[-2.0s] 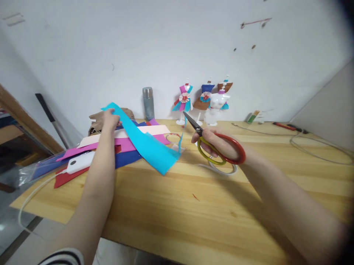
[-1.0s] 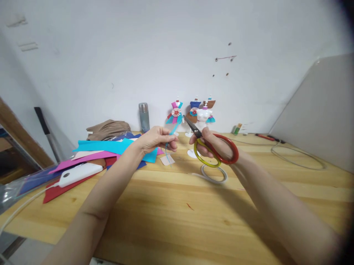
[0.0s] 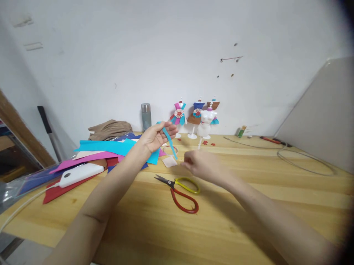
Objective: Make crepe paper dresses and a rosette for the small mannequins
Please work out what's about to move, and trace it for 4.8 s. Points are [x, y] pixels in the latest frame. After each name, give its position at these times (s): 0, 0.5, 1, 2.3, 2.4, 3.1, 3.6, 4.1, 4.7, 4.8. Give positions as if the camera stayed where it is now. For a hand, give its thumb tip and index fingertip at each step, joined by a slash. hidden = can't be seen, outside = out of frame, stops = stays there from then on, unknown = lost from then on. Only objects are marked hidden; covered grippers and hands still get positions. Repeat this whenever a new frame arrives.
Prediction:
red and yellow handled scissors: [180, 190] [180, 190] [180, 190] [194, 150] [195, 146] [191, 158] [191, 152] [188, 154] stops
narrow turquoise paper strip: [169, 141] [178, 139] [180, 135] [161, 121] [160, 121] [163, 125] [174, 132] [175, 134] stops
left hand: [164, 122]/[170, 124] [172, 121]/[175, 125] [188, 142]/[178, 124] [163, 119]/[153, 107] [163, 119]/[154, 108] [164, 124]/[157, 112] [178, 131]/[170, 123] [178, 138]/[172, 129] stops
right hand: [183, 165]/[185, 166] [182, 150]/[184, 152] [184, 147]/[188, 150] [187, 153]/[183, 149] [194, 145]/[184, 147] [180, 157]/[177, 156] [179, 150]/[183, 154] [177, 152]/[182, 156] stops

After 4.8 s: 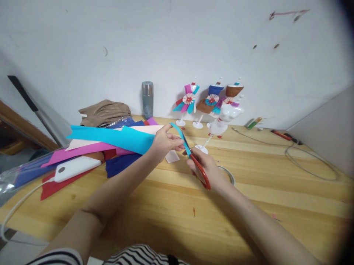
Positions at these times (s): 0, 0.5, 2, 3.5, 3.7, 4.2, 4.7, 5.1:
red and yellow handled scissors: [196, 162] [198, 162] [195, 168] [195, 168] [195, 168] [194, 169] [193, 169] [190, 187]
narrow turquoise paper strip: [182, 135] [182, 135] [173, 130] stops
left hand: [187, 141]/[178, 127] [188, 140]/[178, 129] [173, 128]/[167, 118] [178, 132]/[172, 120] [176, 131]/[171, 119] [175, 130]/[170, 119] [173, 129]/[169, 118] [175, 128]/[170, 116]
right hand: [183, 160]/[188, 161] [190, 157]/[188, 163] [185, 164]/[185, 167] [186, 164]/[181, 164] [186, 164]/[180, 164] [185, 164]/[180, 166] [185, 165]/[180, 166] [184, 189]/[175, 173]

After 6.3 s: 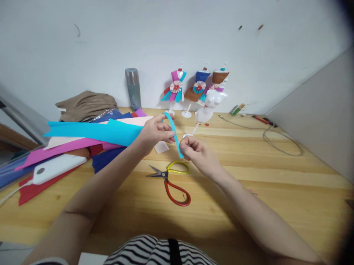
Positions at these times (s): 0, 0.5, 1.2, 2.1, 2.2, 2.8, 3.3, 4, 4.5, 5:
narrow turquoise paper strip: [174, 132] [167, 125] [170, 128] [166, 123] [171, 126] [187, 132] [189, 142] [214, 54] [202, 81] [200, 82]
thin turquoise paper scrap: hidden [185, 155] [193, 169] stops
left hand: [176, 134]/[174, 117] [169, 125]/[166, 113] [171, 130]/[170, 115] [173, 130]/[167, 117] [176, 136]/[172, 120] [180, 141]/[178, 135] [195, 143]/[188, 147] [202, 62]/[201, 70] [198, 80]/[197, 81] [195, 82]/[195, 86]
right hand: [177, 145]/[184, 152] [182, 147]/[187, 152] [178, 144]/[178, 147] [179, 142]/[186, 150] [180, 140]/[184, 145] [187, 140]/[191, 145] [193, 140]/[194, 149] [224, 55]/[224, 60] [208, 80]/[204, 81] [206, 84]/[202, 86]

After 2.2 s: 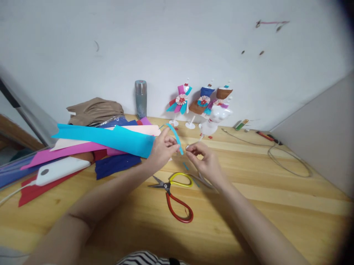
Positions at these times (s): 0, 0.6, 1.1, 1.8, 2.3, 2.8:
narrow turquoise paper strip: [176, 137] [192, 144] [194, 154] [220, 74] [207, 95] [205, 96]
left hand: [181, 147]/[178, 130] [185, 152]/[182, 146] [200, 156]/[193, 159] [209, 79]/[207, 86] [204, 95]/[203, 95] [200, 96]/[200, 99]
right hand: [185, 151]/[189, 156] [192, 152]/[196, 157] [198, 153]/[199, 161] [229, 75]/[230, 79] [213, 94]/[209, 95] [211, 98]/[207, 100]

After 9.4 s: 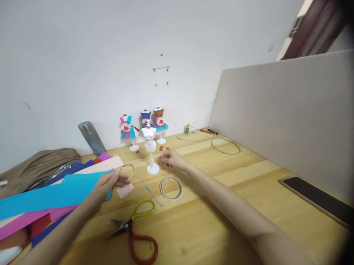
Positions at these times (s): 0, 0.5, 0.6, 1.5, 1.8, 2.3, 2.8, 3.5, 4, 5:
turquoise crepe paper sheet: [55, 195] [55, 195] [55, 195] [55, 195] [55, 195] [55, 195] [57, 202] [51, 194] [56, 195] [32, 205]
magenta crepe paper sheet: [41, 216] [41, 216] [41, 216] [41, 216] [41, 216] [41, 216] [41, 216] [41, 216] [41, 216] [65, 204]
cream crepe paper sheet: [105, 165] [105, 165] [105, 165] [105, 165] [105, 165] [105, 165] [105, 165] outside outside outside
left hand: [122, 171]/[128, 180] [110, 194]/[118, 202] [109, 199]/[117, 207] [134, 257]/outside [118, 224]/[118, 229] [68, 213]/[79, 197] [78, 204]/[81, 206] [65, 188]/[69, 192] [91, 184]/[91, 179] [68, 182]/[72, 183]
right hand: [161, 161]/[160, 161] [161, 135]/[162, 134] [160, 134]/[161, 133] [136, 237]/[133, 231] [135, 240]/[132, 233] stops

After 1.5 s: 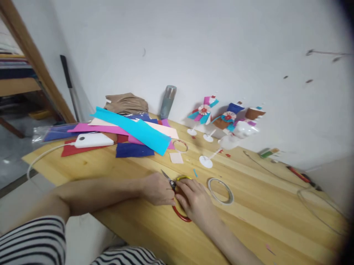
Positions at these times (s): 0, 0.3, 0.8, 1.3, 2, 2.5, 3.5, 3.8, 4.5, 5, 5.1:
turquoise crepe paper sheet: [134, 129] [134, 129] [134, 129] [134, 128] [132, 121] [133, 123] [124, 120] [113, 119] [134, 124] [137, 125] [137, 125]
magenta crepe paper sheet: [116, 130] [116, 130] [116, 130] [116, 130] [116, 130] [116, 130] [132, 133] [134, 129] [130, 134] [126, 109] [125, 104]
cream crepe paper sheet: [104, 123] [104, 123] [104, 123] [104, 123] [104, 123] [104, 125] [107, 125] [104, 124] [109, 124] [165, 132] [177, 134]
left hand: [175, 201]/[165, 201] [171, 173]/[164, 175] [137, 140]/[145, 135] [143, 139]/[142, 141] [141, 123]/[140, 127] [154, 132]/[154, 129] [146, 120]/[145, 122] [147, 111]/[147, 113] [133, 134]/[136, 136] unknown

